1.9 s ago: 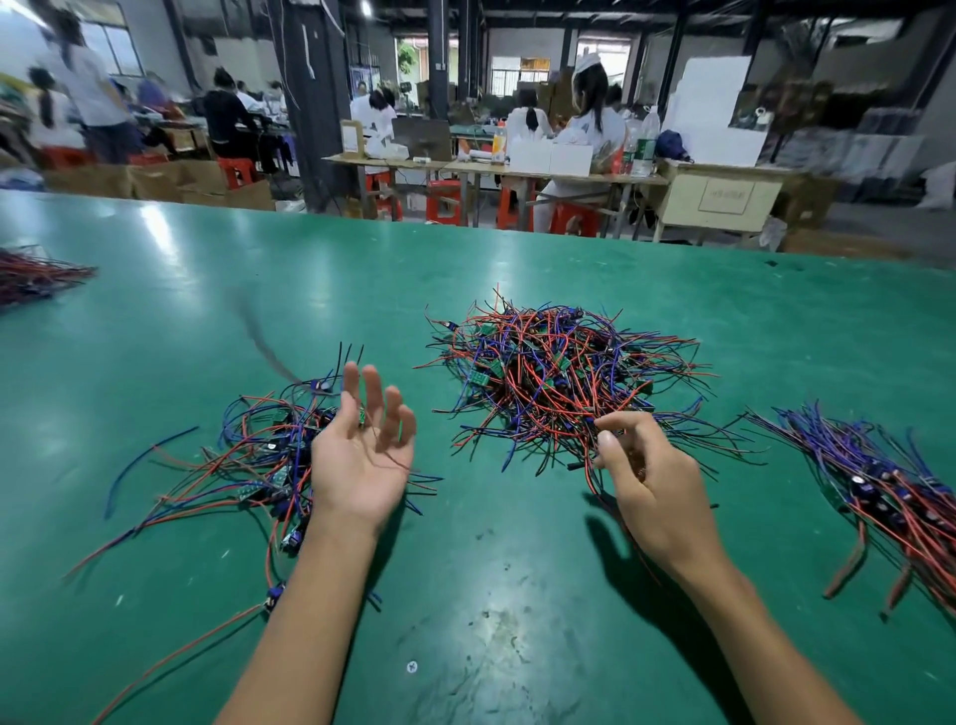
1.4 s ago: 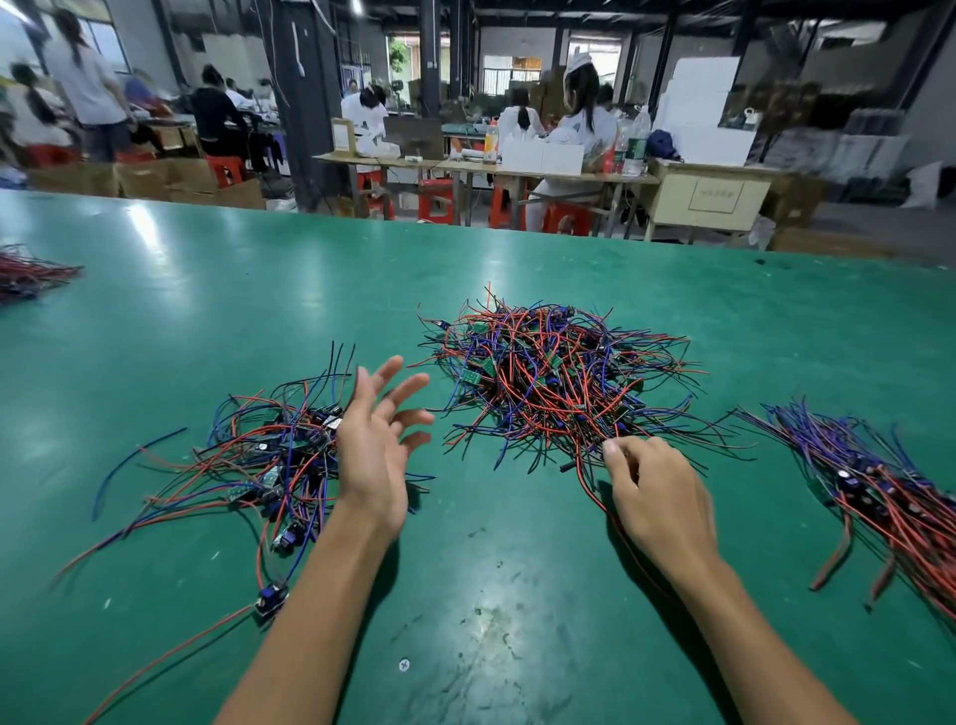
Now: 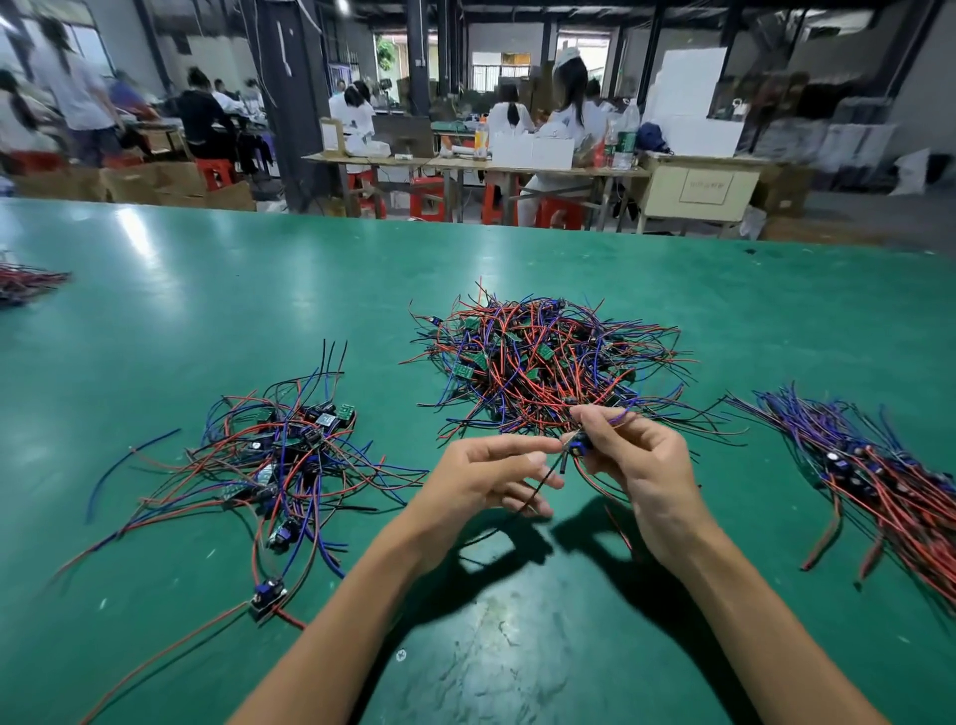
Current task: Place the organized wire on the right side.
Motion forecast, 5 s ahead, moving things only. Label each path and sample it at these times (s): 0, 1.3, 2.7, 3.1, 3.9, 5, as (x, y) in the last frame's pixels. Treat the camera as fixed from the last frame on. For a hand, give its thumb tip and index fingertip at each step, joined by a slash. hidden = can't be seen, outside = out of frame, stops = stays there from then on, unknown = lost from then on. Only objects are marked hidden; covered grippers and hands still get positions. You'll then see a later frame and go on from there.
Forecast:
small circuit board with red and blue wires: (578, 444) (297, 464) stops
small circuit board with red and blue wires: hidden hidden hidden (630, 431) (497, 425) (556, 482)
left hand: (543, 460)/(561, 449) (342, 366)/(397, 350) (349, 367)/(349, 328) (241, 401)/(324, 326) (490, 420)/(526, 430) (544, 507)/(561, 466)
right hand: (584, 413)/(570, 417) (613, 425)/(608, 431) (627, 439)/(621, 420) (627, 426)/(624, 434) (542, 449)/(509, 480) (565, 436)/(565, 462)

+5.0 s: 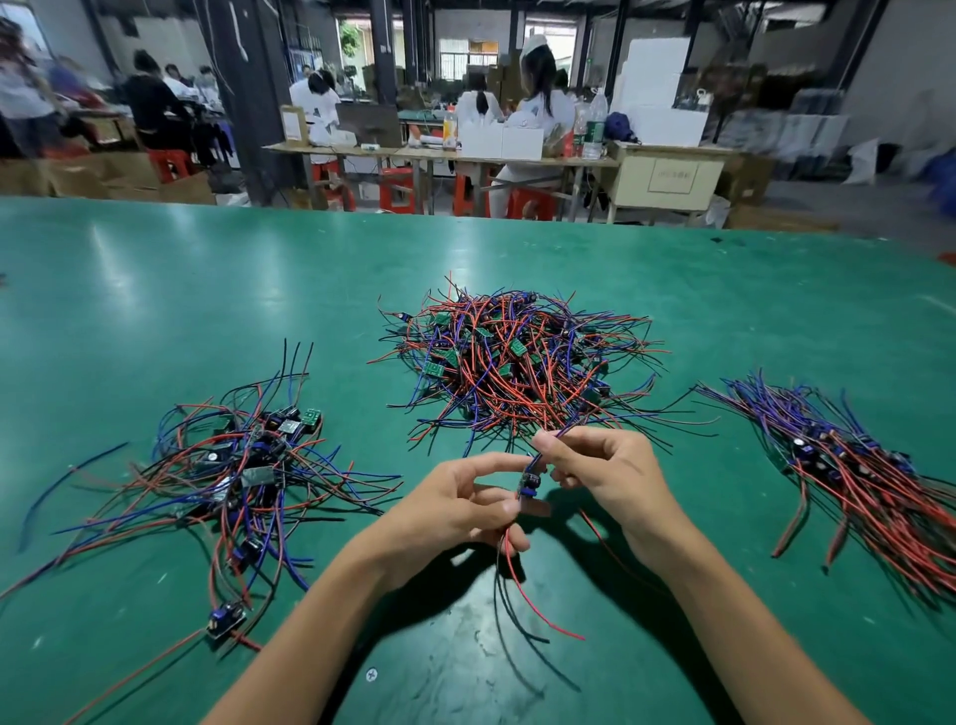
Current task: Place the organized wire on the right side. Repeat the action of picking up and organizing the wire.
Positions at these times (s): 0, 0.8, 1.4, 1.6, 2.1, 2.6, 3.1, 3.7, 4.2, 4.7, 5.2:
small circuit board with red and blue wires: (530, 481) (522, 497) (522, 508) (519, 508) (518, 510) (512, 531) (483, 441) (513, 424) (538, 446) (522, 489) (507, 489)
left hand: (518, 507)/(535, 465) (521, 476)/(531, 485) (526, 484)/(526, 489) (530, 473)/(537, 485) (530, 480)/(527, 500) (546, 504)/(529, 523) (478, 417)/(496, 425) (503, 428)/(491, 445) (490, 438)/(493, 425) (529, 467)/(537, 461) (511, 471)/(526, 477)
right hand: (538, 434)/(539, 460) (527, 437)/(523, 438) (531, 449)/(527, 438) (529, 444)/(526, 437) (538, 443)/(515, 453) (574, 424)/(572, 429) (504, 466)/(504, 437) (527, 422)/(513, 433) (547, 423)/(531, 436) (517, 457)/(519, 473) (514, 459)/(519, 462)

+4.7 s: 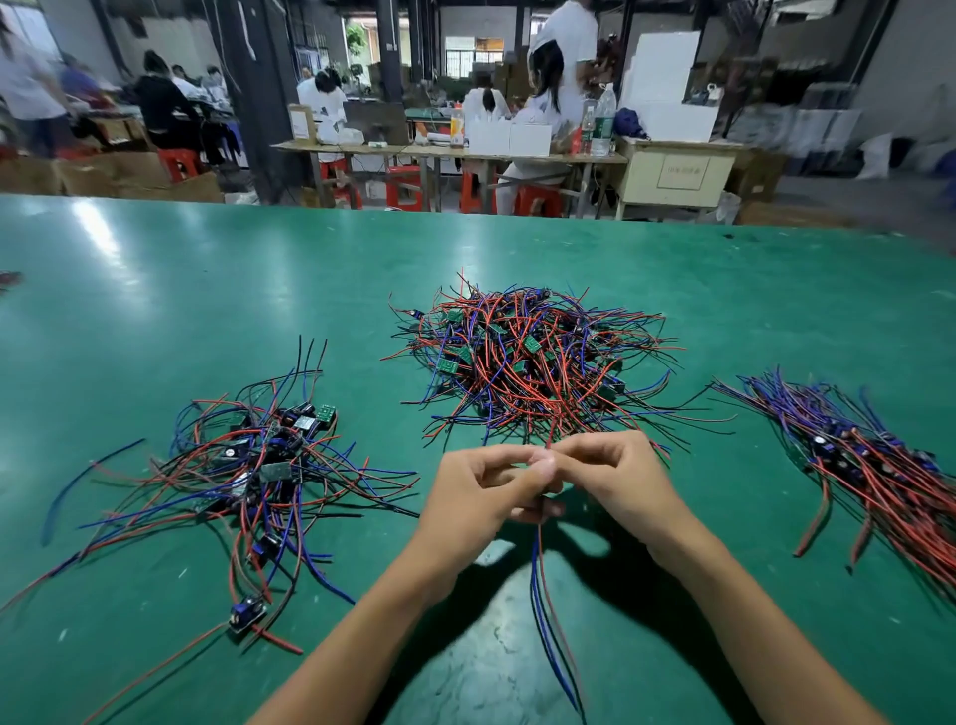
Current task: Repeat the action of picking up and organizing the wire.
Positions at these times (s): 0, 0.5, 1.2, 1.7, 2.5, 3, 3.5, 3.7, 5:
small circuit board with red and blue wires: (541, 486) (525, 486) (522, 478) (522, 499) (550, 539) (553, 508) (546, 446) (571, 432) (633, 399)
left hand: (548, 463)/(555, 457) (528, 467)/(543, 473) (530, 450)/(542, 459) (540, 468)/(551, 476) (575, 515)/(573, 537) (569, 488)/(571, 463) (533, 470)/(537, 458) (532, 477)/(539, 465) (544, 478)/(553, 478)
right hand: (535, 453)/(537, 469) (532, 456)/(537, 459) (533, 442)/(517, 449) (545, 441)/(519, 450) (627, 431)/(619, 438) (667, 402)/(642, 407) (586, 411)/(566, 416) (612, 406)/(591, 404) (664, 380)/(649, 381)

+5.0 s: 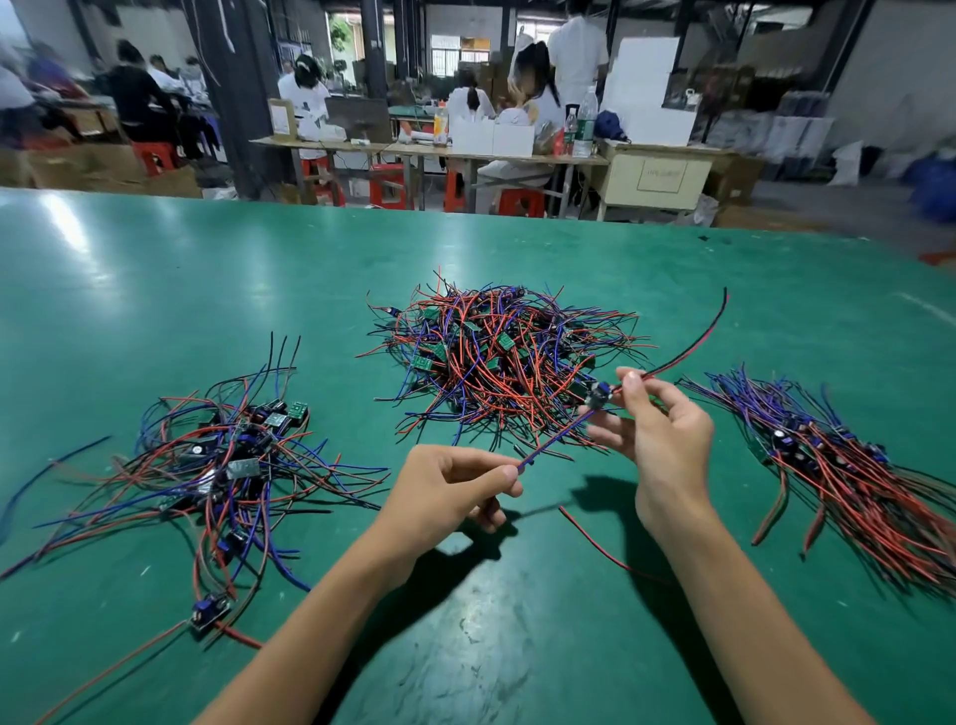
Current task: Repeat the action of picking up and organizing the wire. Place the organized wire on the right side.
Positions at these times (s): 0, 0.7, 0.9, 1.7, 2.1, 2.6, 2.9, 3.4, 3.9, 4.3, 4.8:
small circuit board with red and blue wires: (599, 395) (764, 362) (698, 366) (799, 427) hidden hidden hidden hidden hidden hidden hidden
small circuit board with red and blue wires: hidden hidden hidden hidden hidden (616, 403) (564, 385) (496, 443) (459, 386) (463, 400) (485, 416)
short black tube: hidden hidden hidden hidden hidden hidden hidden hidden (520, 546) (514, 610) (514, 610)
left hand: (512, 472)/(521, 472) (501, 465)/(517, 462) (499, 465)/(518, 461) (499, 464)/(518, 462) (499, 466)/(517, 464) (499, 466)/(517, 465) (499, 463)/(517, 462) (524, 449)/(534, 444) (471, 405)/(484, 409) (471, 413)/(488, 416) (489, 432)/(512, 437)
right hand: (629, 375)/(615, 376) (779, 362)/(773, 376) (723, 361)/(706, 378) (774, 394)/(804, 409) (685, 390)/(689, 377) (655, 395)/(650, 401) (652, 365)/(644, 369) (581, 383)/(568, 386) (533, 407)/(536, 411) (574, 383)/(553, 387) (501, 448)/(501, 415)

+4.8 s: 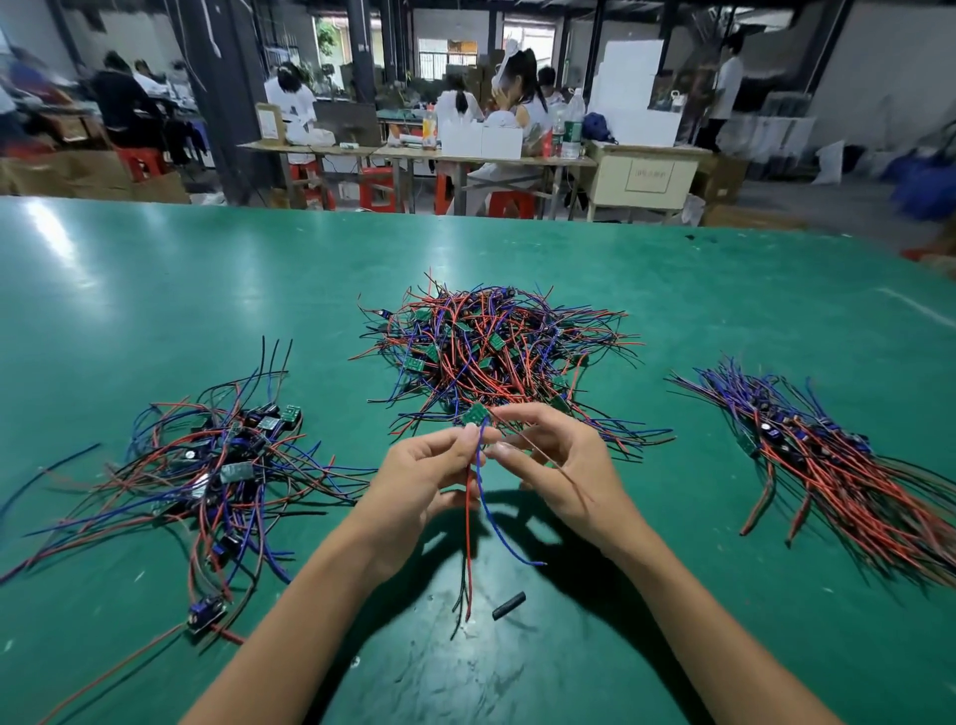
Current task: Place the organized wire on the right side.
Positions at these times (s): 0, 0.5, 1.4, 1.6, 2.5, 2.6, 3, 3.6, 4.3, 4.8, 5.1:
small circuit board with red and blue wires: (476, 416) (479, 416) (476, 434) (477, 438) (481, 458) (484, 458) (487, 471) (487, 475) (502, 489) (505, 482) (491, 497)
left hand: (481, 430)/(504, 436) (483, 434)/(481, 428) (477, 430)/(486, 425) (477, 437)/(489, 430) (488, 446)/(495, 450) (490, 448)/(494, 450) (499, 454)/(504, 456) (498, 440)/(518, 467) (507, 462)/(515, 484) (507, 446)/(540, 481) (511, 449)/(527, 463)
right hand: (494, 446)/(493, 414) (481, 452)/(486, 404) (502, 463)/(485, 414) (504, 455)/(486, 412) (505, 440)/(516, 408) (508, 436)/(520, 403) (504, 429)/(499, 431) (515, 430)/(505, 426) (518, 439)/(490, 453) (587, 383)/(560, 385) (518, 404)/(488, 424)

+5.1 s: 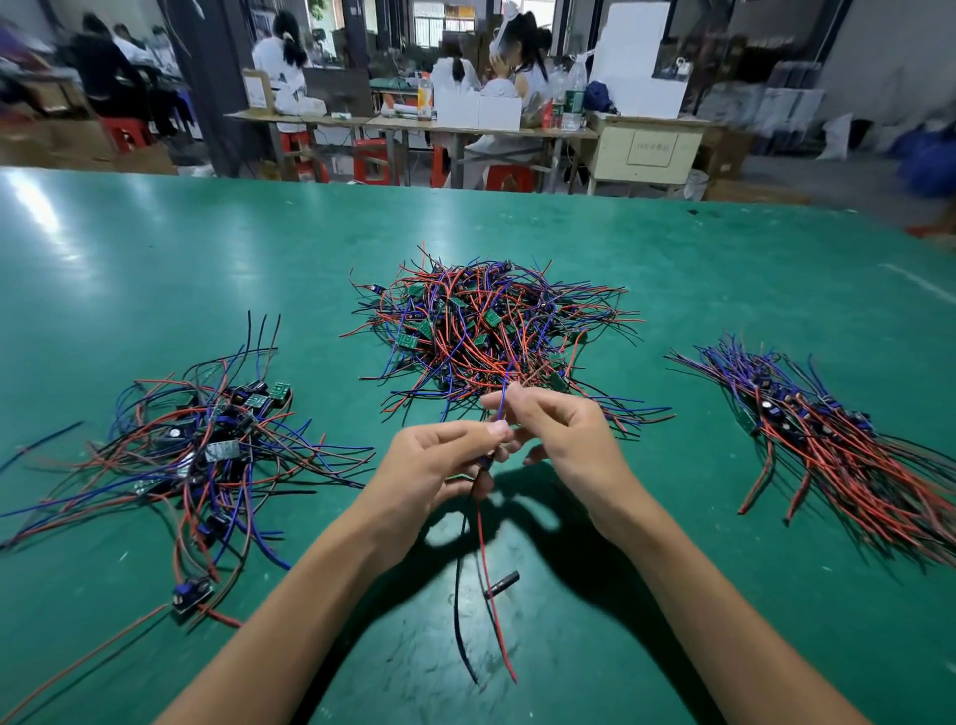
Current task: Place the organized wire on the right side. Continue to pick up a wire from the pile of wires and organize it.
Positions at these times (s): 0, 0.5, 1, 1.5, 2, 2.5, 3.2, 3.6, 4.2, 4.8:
small circuit board with red and blue wires: (484, 475) (498, 447) (493, 456) (510, 502) (521, 473) (450, 387) (473, 380) (503, 386) (525, 418) (502, 451)
left hand: (505, 427)/(521, 441) (504, 429)/(512, 429) (492, 433)/(510, 431) (526, 484)/(526, 493) (532, 463)/(548, 455) (438, 381)/(455, 366) (455, 392)/(465, 379) (492, 416)/(485, 397) (520, 456)/(515, 417) (516, 443)/(538, 430)
right hand: (512, 380)/(482, 401) (495, 390)/(469, 399) (493, 408)/(461, 418) (572, 395)/(545, 390) (605, 351)/(570, 352) (447, 456)/(454, 438) (516, 382)/(504, 377) (532, 371)/(521, 376) (533, 384)/(530, 400) (510, 406)/(503, 418)

